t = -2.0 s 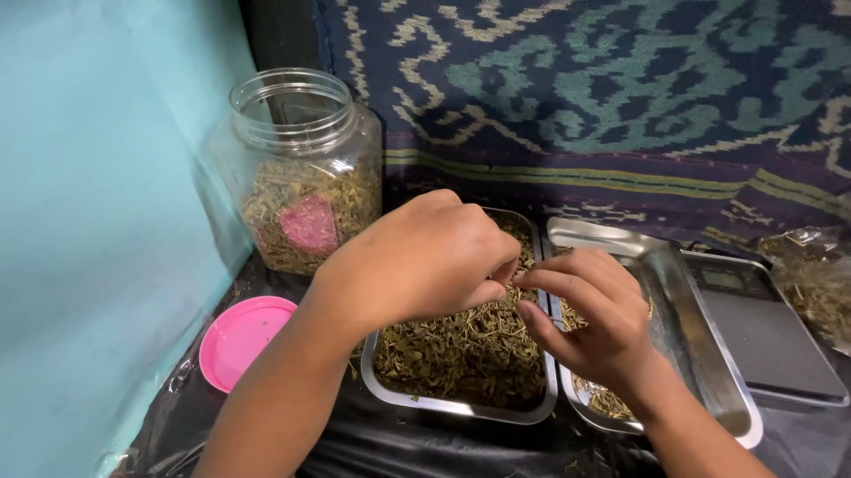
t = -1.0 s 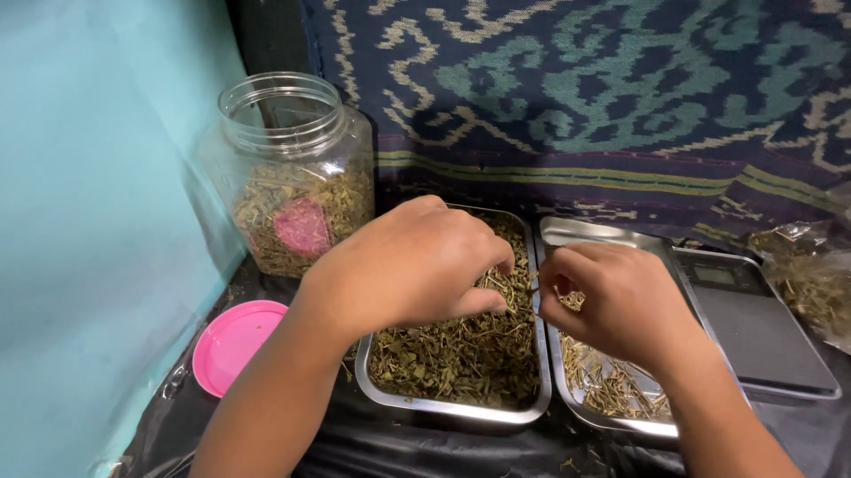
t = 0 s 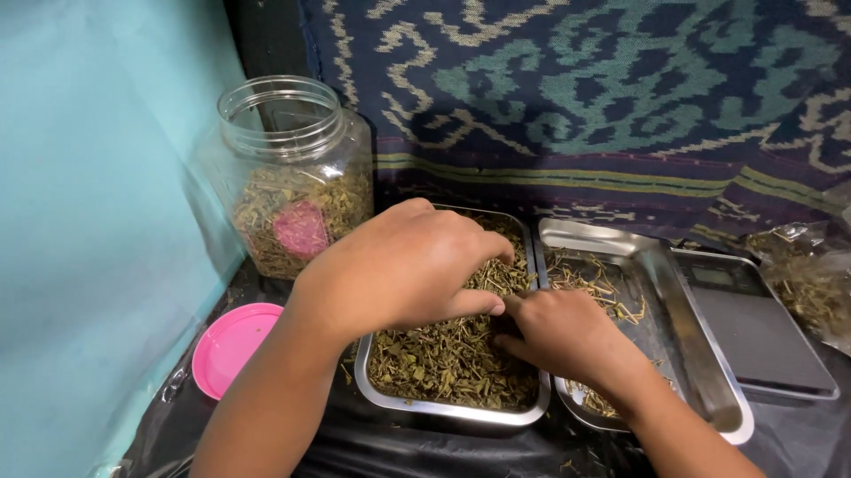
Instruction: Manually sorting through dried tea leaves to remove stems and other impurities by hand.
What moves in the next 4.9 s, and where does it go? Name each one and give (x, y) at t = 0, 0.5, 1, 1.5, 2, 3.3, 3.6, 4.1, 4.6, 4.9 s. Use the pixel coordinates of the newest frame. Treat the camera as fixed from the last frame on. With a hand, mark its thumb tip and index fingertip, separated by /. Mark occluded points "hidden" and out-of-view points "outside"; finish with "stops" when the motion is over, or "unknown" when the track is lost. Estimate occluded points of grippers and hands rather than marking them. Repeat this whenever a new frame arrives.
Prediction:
dried tea sprig: hidden (496, 289) (501, 281) (508, 284) (512, 286) (508, 274) (509, 270) (510, 276) (473, 233) (395, 125)
left hand: (499, 312)/(505, 255) (496, 312)/(500, 265) (501, 310)/(469, 293) (505, 295)/(480, 293) (506, 292)/(476, 299) (492, 274)/(486, 285) (506, 289)/(486, 274) (504, 274)/(459, 286) (473, 235)/(461, 237) (382, 131)/(373, 121)
right hand: (499, 341)/(512, 316) (492, 319)/(509, 313) (502, 289)/(502, 271) (509, 294)/(513, 277) (505, 297)/(516, 280) (518, 287)/(523, 275) (515, 281)/(522, 275) (512, 288)/(516, 280) (497, 300)/(501, 295) (488, 318)/(492, 311)

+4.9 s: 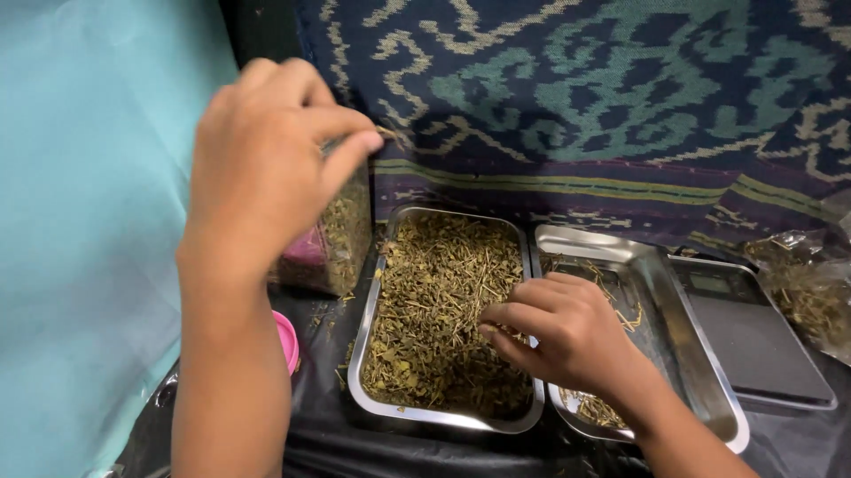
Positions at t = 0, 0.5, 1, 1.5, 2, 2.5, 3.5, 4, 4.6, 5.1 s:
dried tea sprig: (390, 134) (297, 118) hidden hidden hidden hidden hidden hidden hidden hidden
small dried tea leaf: hidden hidden hidden (510, 297) (482, 267) (438, 193) hidden hidden hidden hidden
left hand: (377, 140)/(368, 131) (271, 103)/(283, 113) (440, 170)/(441, 166) (506, 295)/(476, 288) (471, 259)/(452, 272) (429, 174)/(425, 191) (471, 244)/(475, 201) (503, 311)/(497, 298) (509, 308)/(513, 296) (509, 305)/(497, 301)
right hand: (482, 327)/(486, 320) (475, 331)/(482, 326) (482, 324)/(489, 319) (507, 302)/(509, 290) (506, 305)/(498, 293) (485, 358)/(474, 330) (488, 315)/(493, 315) (501, 309)/(505, 297) (517, 307)/(518, 302) (517, 307)/(523, 300)

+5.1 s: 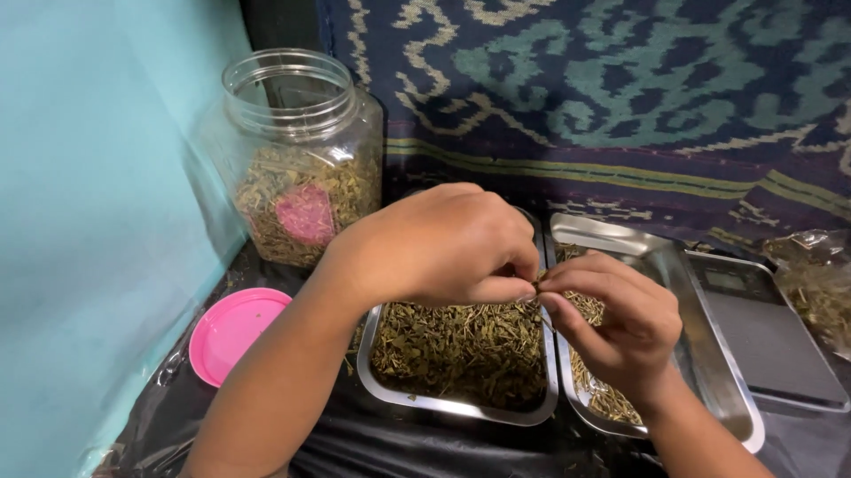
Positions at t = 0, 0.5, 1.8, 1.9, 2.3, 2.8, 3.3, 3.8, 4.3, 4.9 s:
small dried tea leaf: (537, 284) (363, 44) hidden hidden hidden hidden hidden hidden hidden hidden
left hand: (531, 295)/(518, 291) (363, 54)/(356, 60) (492, 237)/(495, 184) (494, 244)/(500, 190) (498, 255)/(504, 200) (490, 257)/(497, 198) (491, 259)/(498, 201) (492, 271)/(504, 205) (503, 279)/(512, 220) (511, 293)/(522, 232)
right hand: (540, 297)/(546, 290) (519, 315)/(520, 313) (475, 340)/(485, 337) (481, 331)/(482, 323) (510, 296)/(505, 295) (571, 320)/(556, 314) (493, 357)/(476, 318) (485, 322)/(482, 310) (508, 299)/(500, 283) (521, 295)/(522, 282)

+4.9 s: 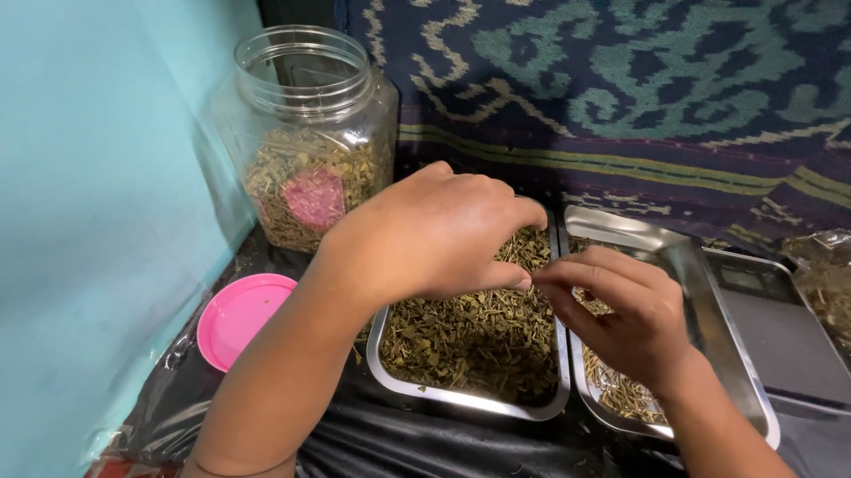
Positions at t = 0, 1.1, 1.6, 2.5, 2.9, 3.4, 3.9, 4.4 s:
thin tea stem: (535, 280) (560, 273) (556, 260) hidden hidden hidden hidden hidden
left hand: (527, 286)/(539, 224) (547, 285)/(518, 282) (539, 262)/(502, 269) (531, 285)/(529, 239) (524, 285)/(531, 220) (518, 278)/(527, 216) (515, 280)/(527, 216) (522, 280)/(530, 216)
right hand: (537, 289)/(539, 275) (569, 277)/(572, 267) (577, 270)/(575, 263) (620, 253)/(621, 244) (570, 308)/(556, 264) (524, 307)/(510, 277) (519, 313)/(521, 304) (522, 292)/(528, 291)

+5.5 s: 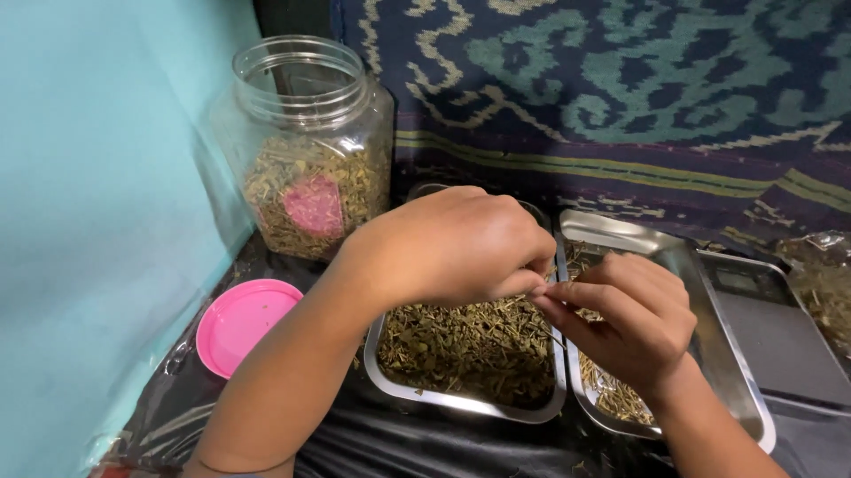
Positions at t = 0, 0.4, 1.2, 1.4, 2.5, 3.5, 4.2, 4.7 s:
dried tea sprig: hidden hidden hidden hidden (542, 282) (556, 280) (564, 274) (567, 282)
left hand: (539, 290)/(528, 283) (461, 129)/(456, 130) (326, 43)/(320, 55) (366, 15)/(361, 30) (543, 309)/(517, 280) (548, 282)/(544, 264) (553, 281)/(566, 255) (555, 284)/(561, 261)
right hand: (533, 296)/(554, 292) (511, 301)/(533, 302) (505, 314)/(527, 314) (497, 329)/(500, 306) (542, 294)/(543, 275) (553, 288)/(549, 268) (577, 289)/(548, 264) (578, 290)/(558, 266)

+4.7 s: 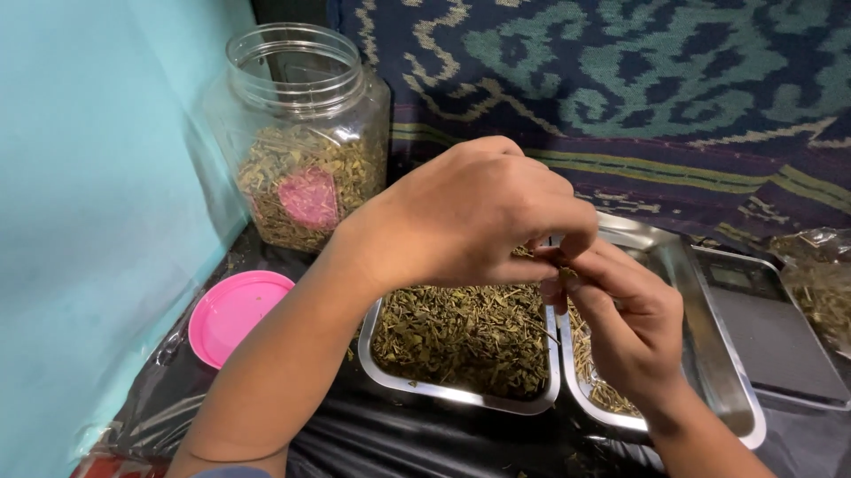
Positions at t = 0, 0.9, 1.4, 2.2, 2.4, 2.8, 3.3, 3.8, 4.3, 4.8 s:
dried tea sprig: (564, 272) (555, 269) (544, 265) (553, 255) (520, 175) (317, 6) hidden hidden hidden hidden
dried tea sprig: hidden hidden hidden hidden hidden hidden (507, 276) (541, 279) (535, 287) (533, 287)
left hand: (552, 274)/(558, 251) (564, 280)/(547, 259) (538, 269)/(521, 257) (545, 256)/(524, 247) (510, 167)/(502, 185) (294, 16)/(302, 31) (447, 79)/(434, 59) (537, 284)/(522, 274) (534, 294)/(529, 289) (539, 293)/(526, 288)
right hand: (575, 281)/(555, 256) (562, 272)/(556, 273) (547, 273)/(548, 272) (571, 259)/(558, 255) (552, 261)/(544, 247) (502, 341)/(491, 314) (510, 281)/(508, 273) (548, 285)/(551, 266) (543, 300)/(544, 281) (543, 302)/(537, 288)

